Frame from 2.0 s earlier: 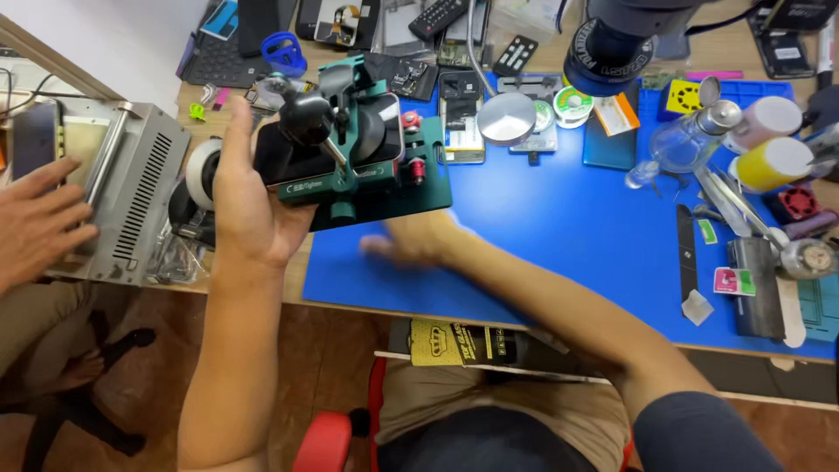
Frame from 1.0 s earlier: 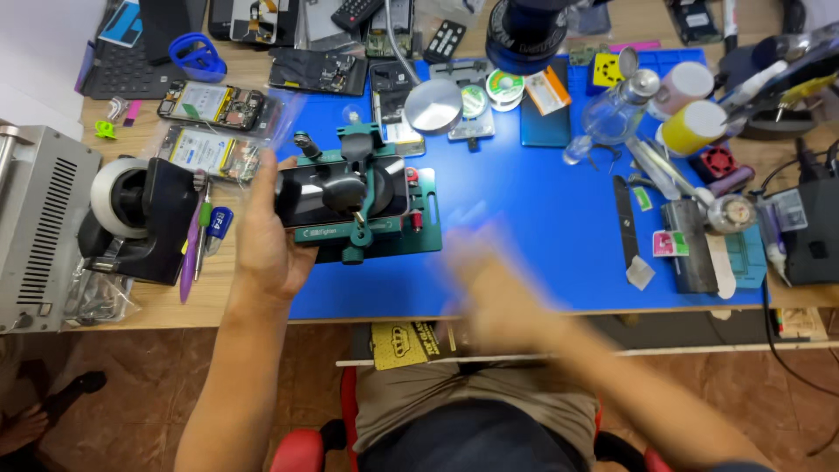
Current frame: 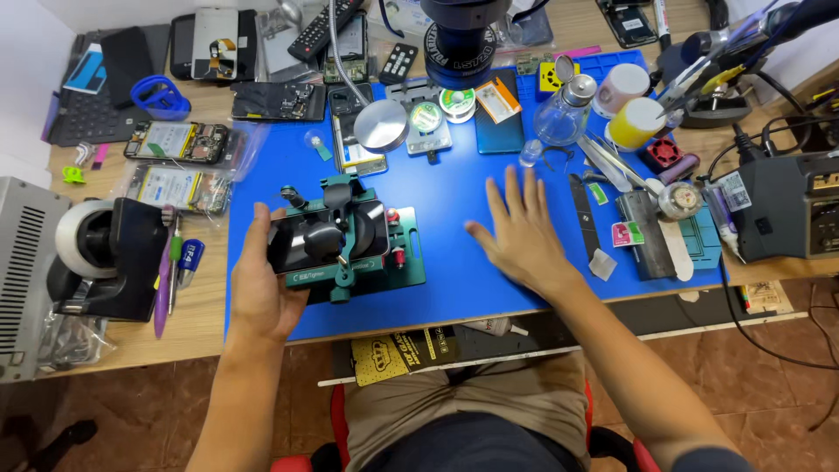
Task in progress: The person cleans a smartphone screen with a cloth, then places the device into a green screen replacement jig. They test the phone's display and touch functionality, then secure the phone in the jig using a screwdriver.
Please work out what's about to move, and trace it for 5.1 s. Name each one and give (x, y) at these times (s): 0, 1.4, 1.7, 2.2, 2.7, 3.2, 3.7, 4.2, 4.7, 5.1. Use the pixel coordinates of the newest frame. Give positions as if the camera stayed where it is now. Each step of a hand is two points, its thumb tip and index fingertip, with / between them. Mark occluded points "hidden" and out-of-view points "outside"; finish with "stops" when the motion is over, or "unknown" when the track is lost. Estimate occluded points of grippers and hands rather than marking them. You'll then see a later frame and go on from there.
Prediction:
green screen jig with smartphone: (341, 246) (414, 243) (450, 234) (461, 243) stops
small clear dropper bottle: (531, 153) (519, 168) (539, 168) (540, 173) (540, 173) (540, 173) (540, 173) (548, 175) (558, 199) (558, 199)
small clear cap with green tab: (317, 144) (317, 144) (317, 144) (317, 144) (309, 147) (388, 166) (490, 189) (539, 215) stops
left hand: (260, 212)/(293, 214) (349, 215)/(375, 218) (394, 203)/(416, 213) (392, 215)/(406, 203) (319, 150)/(306, 145) (496, 207)/(517, 197) (483, 196)/(487, 196) (365, 223)/(360, 213) (390, 344)/(385, 357) (397, 375)/(405, 357)
right hand: (458, 248)/(470, 201) (519, 190)/(513, 166) (539, 193)/(536, 167) (552, 183)/(553, 140) (526, 235)/(524, 211) (495, 222)/(497, 187) (518, 190)/(507, 176) (538, 189)/(538, 177) (523, 304)/(533, 308) (529, 347)/(539, 342)

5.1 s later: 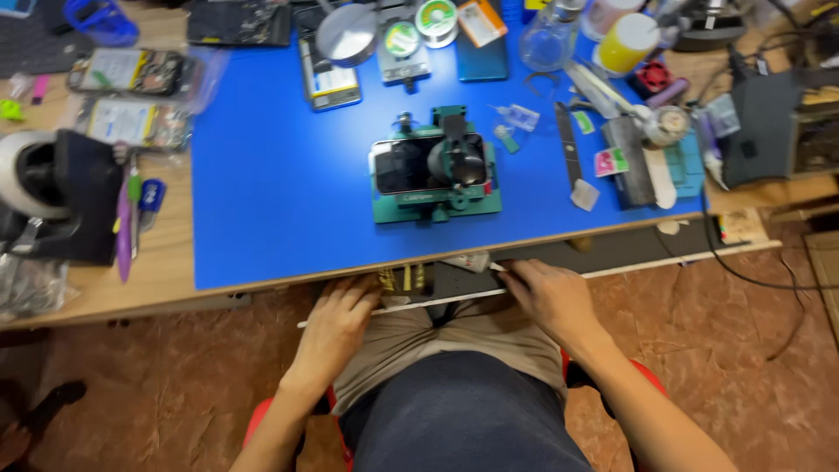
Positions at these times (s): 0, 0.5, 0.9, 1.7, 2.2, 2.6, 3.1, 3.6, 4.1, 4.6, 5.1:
B-7000 glue tube: (469, 264) (483, 262) (514, 267) (545, 255) stops
white tool drawer: hidden hidden hidden (238, 285) (238, 285) (210, 300) (190, 310) (138, 404) stops
thin silver screwdriver: hidden hidden hidden hidden hidden hidden hidden hidden hidden (63, 410) (23, 442)
left hand: (373, 316)/(380, 299) (471, 323)/(481, 300) (526, 290)/(546, 267) (464, 349)/(483, 296) (211, 350)/(223, 347) (183, 312)/(192, 311) (184, 321)/(187, 318) outside (94, 418)/(107, 387) (53, 414)/(65, 401) outside
right hand: (505, 283)/(514, 278) (545, 289)/(543, 279) (575, 276)/(575, 290) (522, 387)/(500, 313) (376, 377)/(372, 346) (280, 416)/(275, 407) (227, 423)/(220, 414) (229, 455)/(261, 456) (221, 464)/(231, 457) (136, 433)/(122, 418) (143, 398)/(132, 388)

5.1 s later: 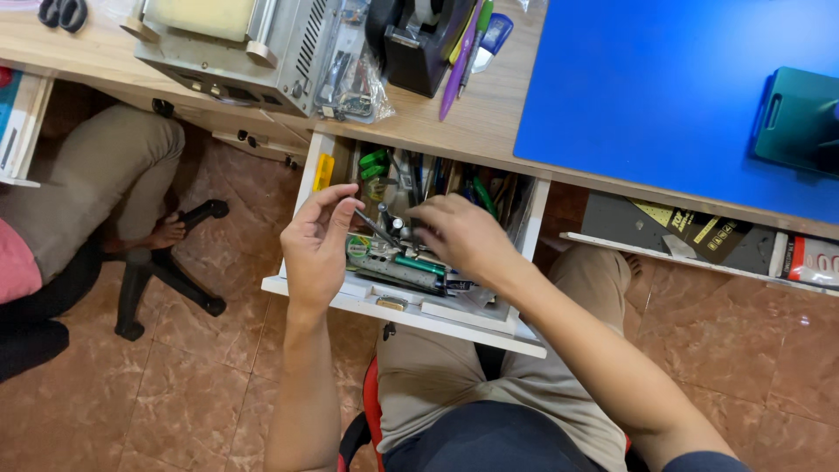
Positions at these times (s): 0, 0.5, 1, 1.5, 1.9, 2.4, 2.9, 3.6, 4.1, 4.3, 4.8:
green screen jig with smartphone: (802, 121) (802, 121) (802, 121) (802, 121) (802, 121) (802, 121) (802, 121) (802, 121) (731, 151) (704, 144) (657, 131)
white tool drawer: (413, 243) (413, 243) (417, 243) (492, 192) (557, 171) stops
thin silver screwdriver: (378, 229) (400, 245) hidden hidden hidden (771, 256) outside outside stops
dark gray precision screwdriver: hidden (453, 221) (618, 239) (835, 313) outside outside outside outside outside outside outside
left hand: (348, 206)/(355, 194) (374, 235)/(377, 219) (515, 336)/(507, 305) (597, 240)/(599, 220) (561, 233)/(562, 246) outside/(828, 326) outside outside/(837, 105) outside outside (803, 59)/(793, 52)
right hand: (421, 235)/(415, 221) (472, 203)/(461, 185) (601, 261)/(586, 254) (795, 301)/(797, 324) (817, 305)/(797, 305) outside outside outside outside outside outside

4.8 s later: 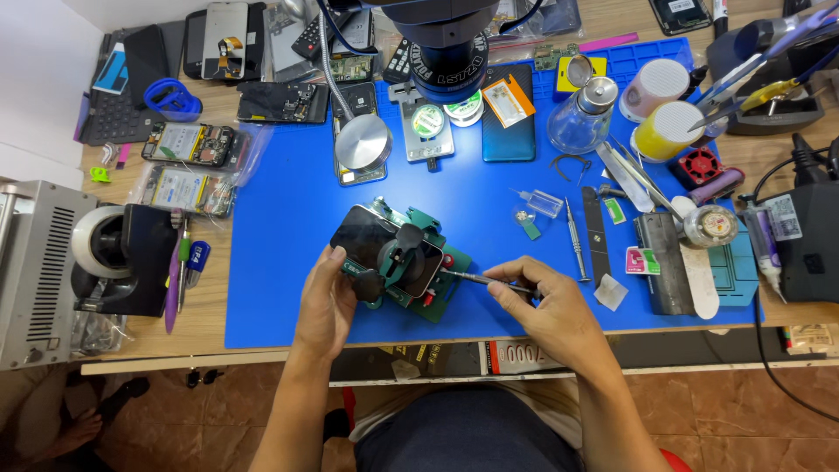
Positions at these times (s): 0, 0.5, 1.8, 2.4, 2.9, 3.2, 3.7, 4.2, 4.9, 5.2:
thin silver screwdriver: (575, 240) (575, 240) (575, 240) (575, 240) (575, 240) (575, 240) (569, 228) (518, 233) stops
dark gray precision screwdriver: (492, 282) (489, 284) (472, 294) (478, 300) (514, 295) (514, 294) (515, 250) (582, 245) (484, 294) (484, 295)
left hand: (341, 254)/(362, 235) (340, 245)/(357, 221) (346, 259)/(344, 217) (346, 271)/(340, 223) (343, 271)/(338, 222) (342, 271)/(336, 222) (341, 272)/(340, 222) (343, 269)/(336, 222) (397, 315)/(332, 219) (396, 310)/(332, 220)
right hand: (490, 292)/(485, 280) (487, 295)/(482, 286) (469, 303)/(468, 299) (465, 304)/(470, 301) (520, 288)/(497, 300) (515, 281)/(498, 295) (502, 248)/(514, 250) (581, 255)/(575, 247) (470, 301)/(475, 296) (472, 302)/(478, 298)

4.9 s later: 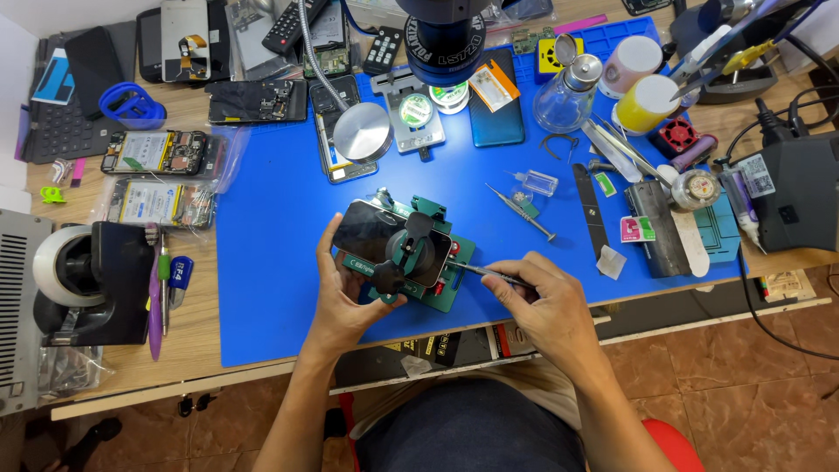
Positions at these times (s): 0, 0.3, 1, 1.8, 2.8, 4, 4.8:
dark gray precision screwdriver: (499, 275) (500, 277) (496, 276) (492, 279) (476, 268) (475, 273) (487, 267)
right hand: (487, 284)/(489, 279) (490, 285)/(493, 280) (491, 280)/(491, 282) (486, 288)/(489, 280) (478, 282)/(481, 275) (451, 274)/(451, 265) (456, 264)/(454, 259)

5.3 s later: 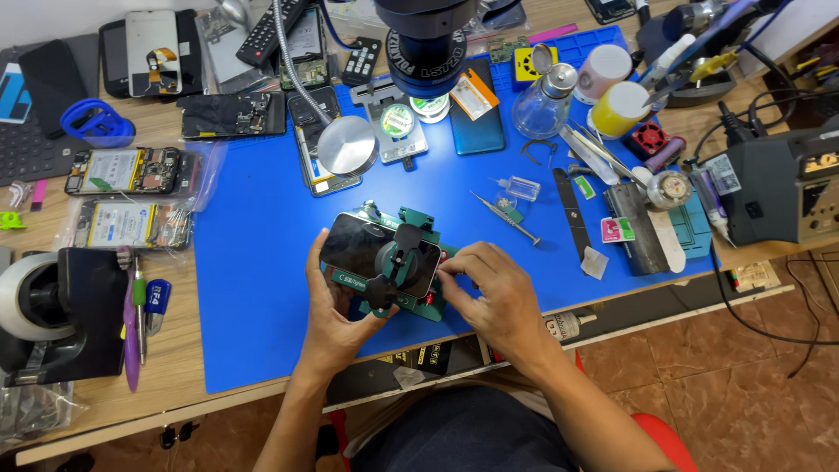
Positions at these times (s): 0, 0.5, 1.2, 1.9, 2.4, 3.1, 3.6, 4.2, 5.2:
dark gray precision screwdriver: (515, 215) (545, 167) (474, 279) (475, 298) (463, 296) (489, 301) (482, 300) (487, 298) (479, 299)
right hand: (438, 275)/(439, 275) (466, 192)/(469, 192) (479, 296)/(458, 275) (466, 307)/(460, 301) (472, 305)/(477, 311) (496, 314)/(489, 303) (485, 311)/(477, 303) (490, 306)/(486, 303) (478, 310)/(475, 304)

